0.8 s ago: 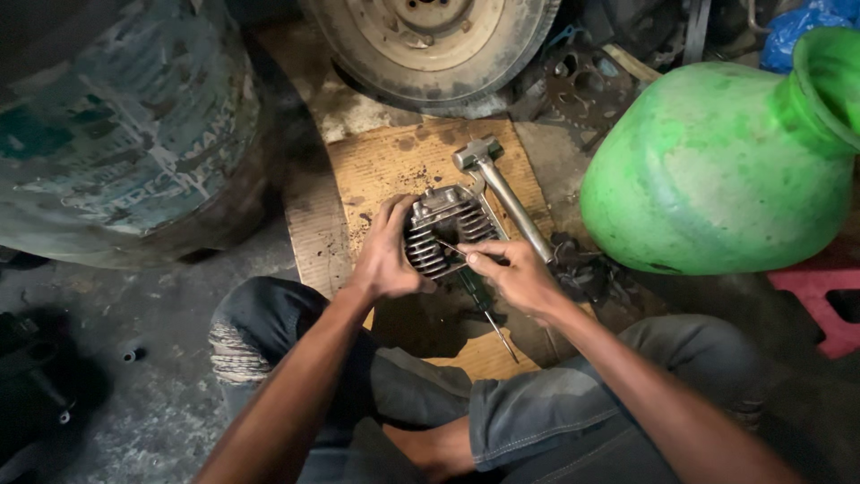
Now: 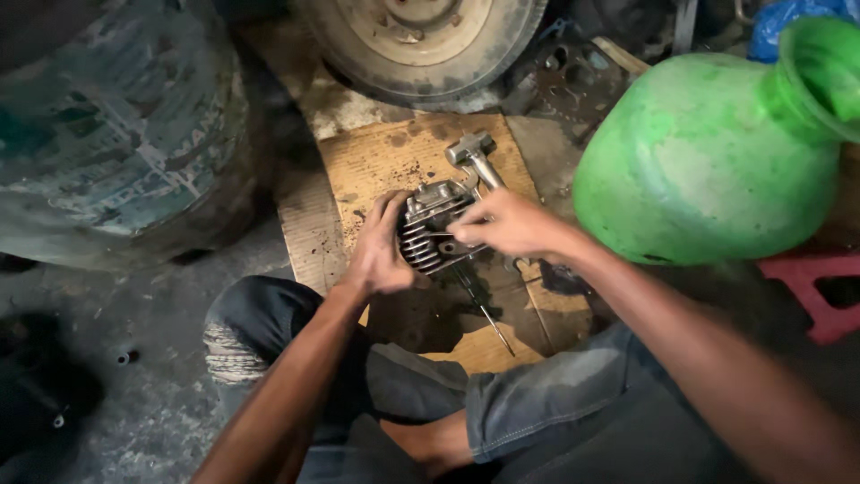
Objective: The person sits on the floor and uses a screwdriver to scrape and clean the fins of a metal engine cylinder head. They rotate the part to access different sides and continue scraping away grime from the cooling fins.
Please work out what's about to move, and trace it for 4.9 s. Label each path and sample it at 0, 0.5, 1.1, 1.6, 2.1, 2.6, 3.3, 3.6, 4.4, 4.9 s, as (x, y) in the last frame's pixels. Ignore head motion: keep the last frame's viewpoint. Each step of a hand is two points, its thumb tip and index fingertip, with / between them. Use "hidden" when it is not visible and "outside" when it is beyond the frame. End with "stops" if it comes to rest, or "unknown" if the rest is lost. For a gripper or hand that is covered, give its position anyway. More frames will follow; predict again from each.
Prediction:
thin metal scraping tool: (449, 234) (451, 244) (447, 247) (452, 244) (452, 246) (446, 246) (439, 254) (436, 259) (439, 246) (454, 252)
right hand: (456, 237)/(451, 231) (467, 254)/(459, 244) (458, 255)/(449, 246) (469, 256)/(458, 245) (461, 249)/(451, 242) (459, 253)/(452, 244) (447, 251)/(441, 248) (436, 277)/(437, 262) (446, 257)/(442, 245) (462, 263)/(452, 249)

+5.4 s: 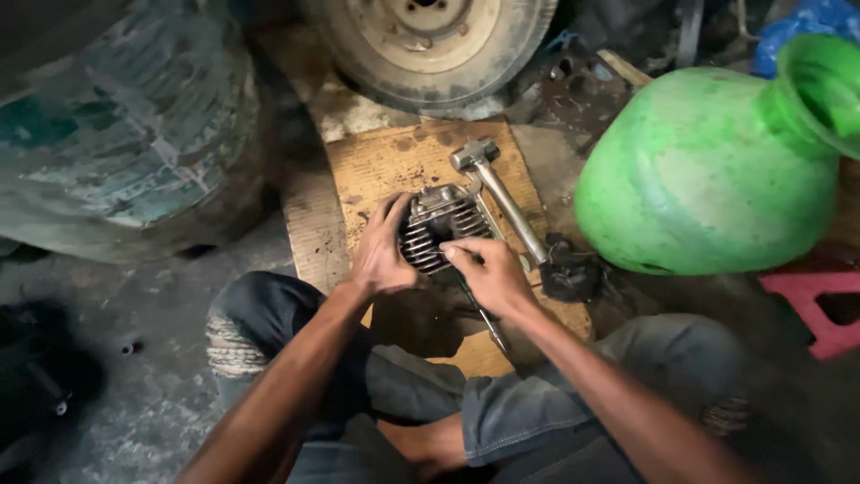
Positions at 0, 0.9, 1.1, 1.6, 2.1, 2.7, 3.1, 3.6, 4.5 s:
thin metal scraping tool: (443, 251) (443, 261) (442, 263) hidden hidden (447, 261) (458, 255) stops
right hand: (448, 257)/(445, 250) (447, 264)/(441, 258) (445, 269)/(446, 257) (442, 253)/(442, 250) (445, 267)/(444, 253) (447, 272)/(443, 259) (471, 269)/(465, 256) (467, 267)/(458, 255) (470, 263)/(465, 254)

